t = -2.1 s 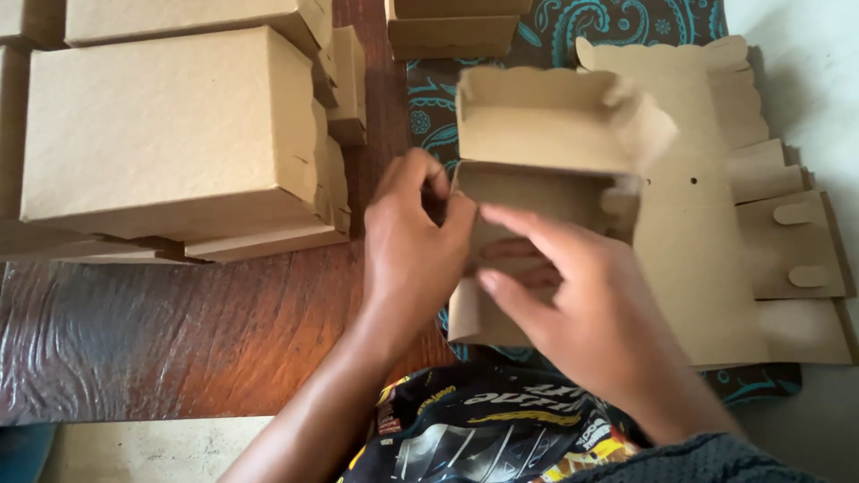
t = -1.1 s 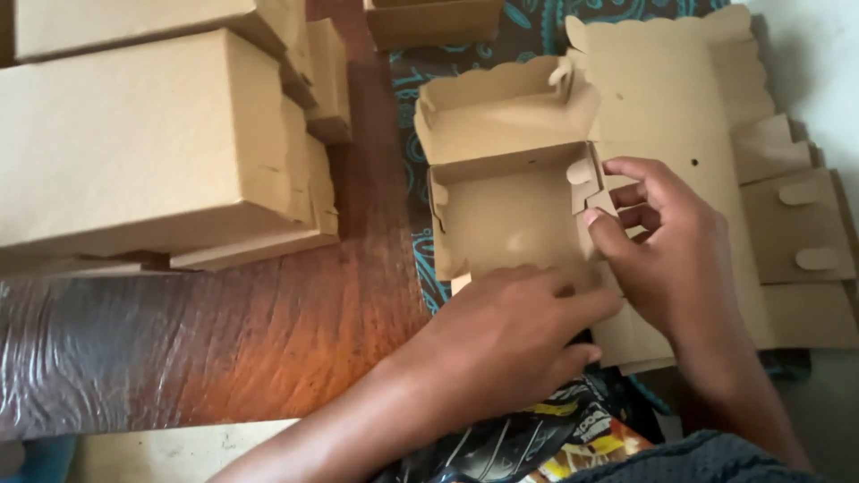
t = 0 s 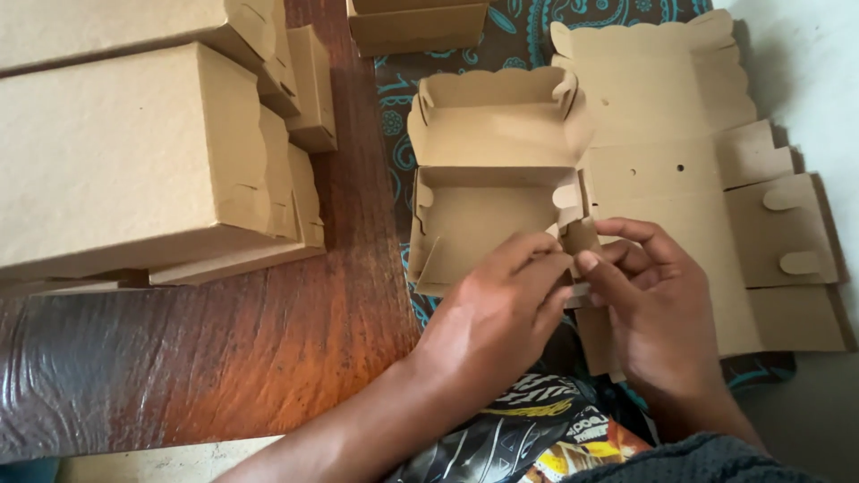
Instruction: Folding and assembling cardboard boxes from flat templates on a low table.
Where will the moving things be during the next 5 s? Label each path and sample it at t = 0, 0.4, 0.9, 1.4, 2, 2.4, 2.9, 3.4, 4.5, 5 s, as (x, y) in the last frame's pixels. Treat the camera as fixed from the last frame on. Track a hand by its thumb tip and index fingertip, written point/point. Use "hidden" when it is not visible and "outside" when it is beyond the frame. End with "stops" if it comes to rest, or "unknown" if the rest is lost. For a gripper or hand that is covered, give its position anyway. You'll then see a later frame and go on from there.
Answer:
small brown cardboard box with scalloped lid: (499, 185) (491, 184) (489, 186) (481, 209) (486, 208) (484, 205) (475, 203) (477, 198) stops
left hand: (562, 297)/(571, 272) (555, 293)/(577, 252) (556, 298)/(580, 236) (422, 266)/(408, 261) (420, 274)/(417, 273) (420, 283)/(418, 270) (417, 294)/(411, 282) (421, 310)/(425, 317) (424, 299)/(437, 300) (423, 290)/(435, 298)
right hand: (586, 267)/(591, 229) (581, 258)/(589, 233) (567, 272)/(570, 256) (545, 268)/(550, 247) (444, 315)/(434, 256) (436, 327)/(431, 285) (448, 287)/(441, 269) (443, 297)/(428, 266) (448, 309)/(433, 275) (447, 304)/(426, 290)

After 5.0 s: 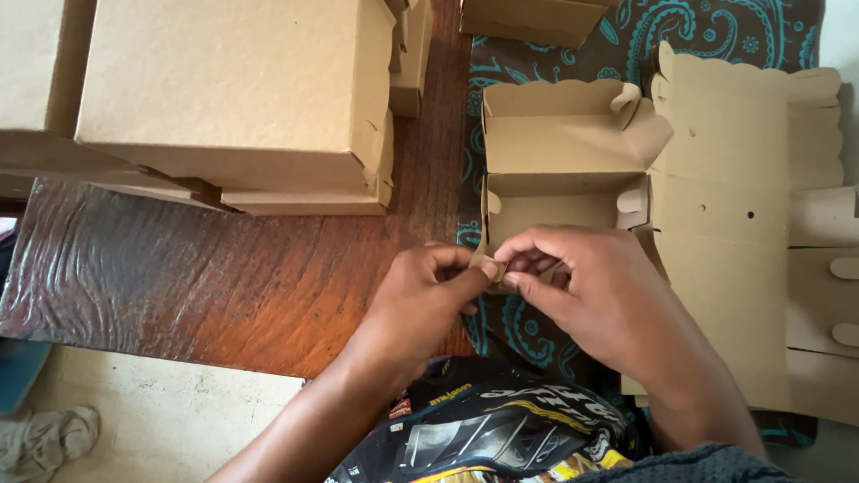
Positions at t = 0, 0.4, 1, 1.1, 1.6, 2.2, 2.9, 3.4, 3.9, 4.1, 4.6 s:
small brown cardboard box with scalloped lid: (569, 188) (567, 190) (569, 187) (568, 188) (567, 187) (560, 190) (559, 194) (547, 201) (578, 190) (583, 211) (575, 232)
left hand: (491, 271)/(497, 282) (489, 276)/(492, 290) (490, 278)/(493, 288) (492, 280)/(495, 289) (485, 274)/(484, 281) (496, 278)/(458, 300) (470, 272)/(448, 289) (466, 283)/(444, 290) (464, 264)/(430, 285) (484, 242)/(443, 214) (459, 218)/(486, 154)
right hand: (517, 288)/(497, 271) (514, 290)/(502, 277) (519, 297)/(493, 272) (519, 295)/(498, 271) (506, 293)/(503, 276) (746, 177)/(763, 147) (690, 162)/(715, 102) (684, 138)/(677, 106) (705, 188)/(777, 63) (690, 239)/(774, 103) (658, 282)/(683, 191)

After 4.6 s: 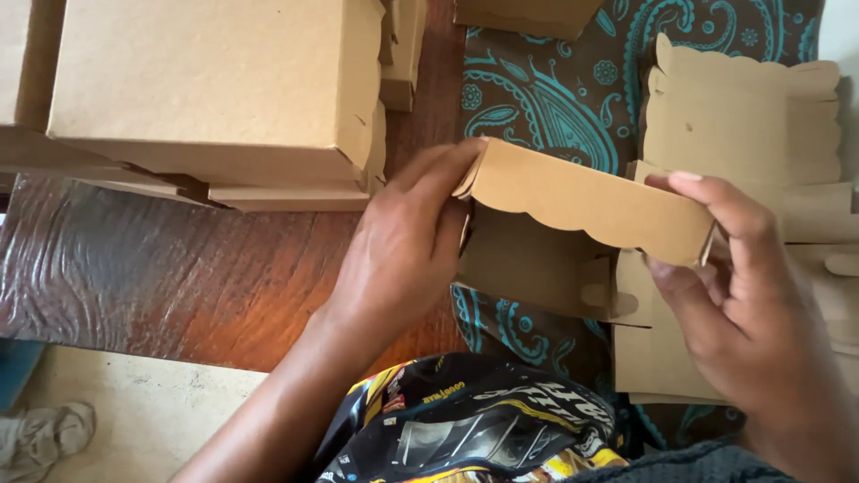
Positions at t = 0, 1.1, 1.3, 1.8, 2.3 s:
small brown cardboard box with scalloped lid: (570, 225) (551, 244) (547, 246) (546, 245) (549, 238)
left hand: (451, 210)/(479, 145) (441, 242)/(479, 196) (444, 280)/(477, 212) (449, 297)/(485, 222) (461, 306)/(488, 227)
right hand: (655, 276)/(681, 184) (608, 322)/(631, 260) (604, 328)/(612, 272) (597, 323)/(616, 278) (604, 321)/(614, 278)

